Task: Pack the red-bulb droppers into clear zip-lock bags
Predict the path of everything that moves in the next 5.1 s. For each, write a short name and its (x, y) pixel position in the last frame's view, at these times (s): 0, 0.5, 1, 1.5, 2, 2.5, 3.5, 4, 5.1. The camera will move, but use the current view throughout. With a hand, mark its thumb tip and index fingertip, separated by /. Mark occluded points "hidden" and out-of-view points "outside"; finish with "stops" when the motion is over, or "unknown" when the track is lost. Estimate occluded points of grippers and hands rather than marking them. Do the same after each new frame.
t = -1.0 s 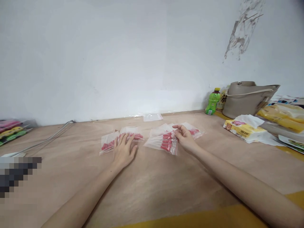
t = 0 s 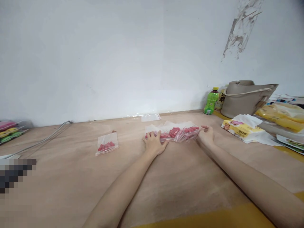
clear zip-lock bag of red-bulb droppers: (107, 144) (107, 144) (135, 141) (139, 142) (139, 144) (137, 143) (137, 143) (137, 145) (132, 146)
left hand: (168, 140)/(160, 131) (136, 147)/(130, 137) (140, 151)/(138, 141) (139, 152)/(142, 145) (135, 147)/(135, 143) (139, 155)/(143, 148) (143, 151)/(144, 152) (131, 154)/(133, 153) (137, 157)/(139, 145)
right hand: (202, 130)/(202, 127) (201, 127)/(201, 125) (151, 149)/(148, 141) (152, 147)/(148, 146) (151, 146)/(149, 146) (149, 147)/(151, 149) (147, 149)/(149, 152) (149, 148)/(150, 150) (159, 142)/(156, 137)

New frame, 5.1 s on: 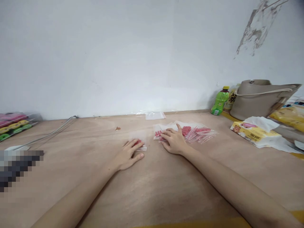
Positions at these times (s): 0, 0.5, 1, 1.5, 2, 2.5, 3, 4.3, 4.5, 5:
clear zip-lock bag of red-bulb droppers: (137, 144) (108, 141) stops
clear zip-lock bag of red-bulb droppers: (163, 132) (163, 133) (156, 133) (144, 139) (147, 139) (147, 138) (146, 139) (117, 134) (115, 137) (115, 136)
clear zip-lock bag of red-bulb droppers: hidden hidden (171, 132) (171, 132) (171, 132) (171, 132) (171, 132) (167, 135) (165, 135) (146, 143)
clear zip-lock bag of red-bulb droppers: hidden hidden hidden (177, 133) (177, 133) (177, 133) (177, 133) (175, 131) (175, 131) (164, 134)
left hand: (141, 155)/(143, 143) (137, 145)/(138, 136) (147, 138)/(149, 139) (138, 147)/(139, 149) (146, 149)/(148, 146) (152, 147)/(153, 148) (139, 148)/(141, 148) (115, 138)/(120, 136) (120, 145)/(122, 138) (142, 154)/(145, 150)
right hand: (164, 141)/(160, 136) (167, 140)/(162, 134) (169, 139)/(165, 132) (156, 145)/(156, 146) (155, 146)/(156, 148) (155, 146)/(154, 148) (157, 146)/(155, 149) (170, 140)/(165, 134) (172, 137)/(167, 131) (151, 153)/(148, 150)

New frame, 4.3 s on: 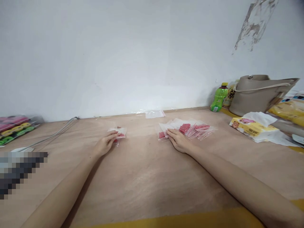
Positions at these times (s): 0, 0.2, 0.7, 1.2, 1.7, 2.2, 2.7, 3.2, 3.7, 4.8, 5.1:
clear zip-lock bag of red-bulb droppers: (167, 132) (165, 133) (146, 141) (149, 143) (148, 142) (147, 142) (148, 141) (148, 142) (123, 127) (118, 134) (118, 134)
clear zip-lock bag of red-bulb droppers: (174, 129) (174, 129) (164, 132) (164, 132) (164, 132) (164, 132) (164, 132) (164, 132) (164, 132) (153, 136) (153, 136)
left hand: (116, 137)/(120, 135) (121, 144)/(122, 137) (142, 152)/(146, 148) (144, 154)/(147, 153) (147, 152)/(151, 150) (152, 150)/(154, 149) (143, 151)/(147, 150) (144, 151)/(147, 143) (122, 132)/(125, 125) (150, 147)/(153, 143) (153, 147)/(155, 142)
right hand: (170, 137)/(165, 132) (172, 135)/(167, 129) (151, 151)/(148, 148) (161, 148)/(162, 150) (160, 149)/(160, 150) (156, 149)/(158, 151) (158, 149)/(159, 150) (157, 150)/(156, 148) (162, 143)/(160, 135) (165, 141)/(164, 142) (164, 141)/(166, 144)

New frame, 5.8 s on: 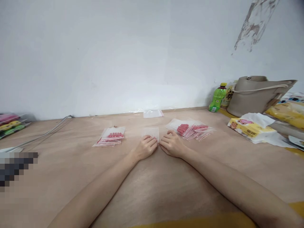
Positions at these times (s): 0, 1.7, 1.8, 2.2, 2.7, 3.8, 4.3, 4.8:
clear zip-lock bag of red-bulb droppers: (151, 136) (123, 128) (122, 129) (118, 135) (120, 134) stops
clear zip-lock bag of red-bulb droppers: (180, 127) (174, 128) (170, 129) (153, 138) (155, 138) (150, 137) (152, 138) (152, 141)
left hand: (157, 144)/(157, 145) (125, 131)/(128, 129) unknown
right hand: (161, 143)/(162, 145) (172, 137)/(168, 134) (166, 139)/(164, 136) (154, 149)/(151, 143) (169, 141)/(165, 141) (160, 147)/(160, 150) (164, 144)/(163, 146) (166, 145)/(163, 147)

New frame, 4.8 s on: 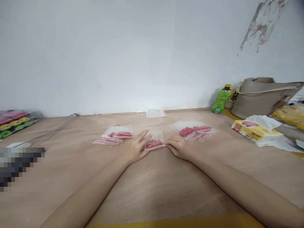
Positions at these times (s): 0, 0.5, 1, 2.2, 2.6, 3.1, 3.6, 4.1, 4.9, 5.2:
clear zip-lock bag of red-bulb droppers: (154, 141) (136, 130) hidden (123, 135) stops
clear zip-lock bag of red-bulb droppers: (184, 130) (182, 130) (158, 136) (155, 138) (153, 135) stops
left hand: (149, 148)/(152, 137) (129, 137)/(139, 133) unknown
right hand: (168, 145)/(165, 147) (176, 135)/(179, 134) (153, 149)/(152, 142) (169, 141)/(168, 143) (162, 145)/(164, 147) (163, 144)/(163, 146) (162, 146)/(162, 146) (163, 144)/(161, 145) (167, 142)/(166, 143) (180, 132)/(182, 125)

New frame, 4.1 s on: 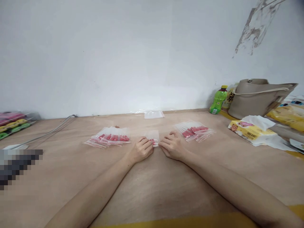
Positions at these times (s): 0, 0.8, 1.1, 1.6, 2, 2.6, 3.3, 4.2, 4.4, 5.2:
clear zip-lock bag of red-bulb droppers: (199, 129) (199, 129) (199, 129) (195, 130) (153, 138) (151, 137) (150, 137) (151, 138) (151, 139) (133, 133)
clear zip-lock bag of red-bulb droppers: (151, 138) (152, 137) (151, 137) (127, 136) (124, 135) (124, 135) (124, 135) (124, 135) (124, 135) hidden
clear zip-lock bag of red-bulb droppers: (185, 132) (185, 132) (185, 132) (185, 132) (185, 132) (185, 132) (185, 132) (185, 132) (185, 132) (164, 133)
left hand: (154, 146)/(153, 149) (145, 145)/(144, 147) (142, 139)/(145, 139) (121, 140)/(126, 137) (131, 141)/(131, 139) (148, 147)/(151, 145) (158, 145)/(158, 147) (142, 147)/(142, 149) (143, 147)/(144, 146) (129, 136)/(131, 136)
right hand: (161, 145)/(159, 146) (165, 142)/(165, 144) (178, 132)/(180, 125) (187, 131)/(188, 131) (157, 144)/(152, 140) (164, 144)/(163, 145) (161, 145)/(163, 146) (164, 144)/(164, 146) (165, 145)/(164, 144) (161, 142)/(161, 139)

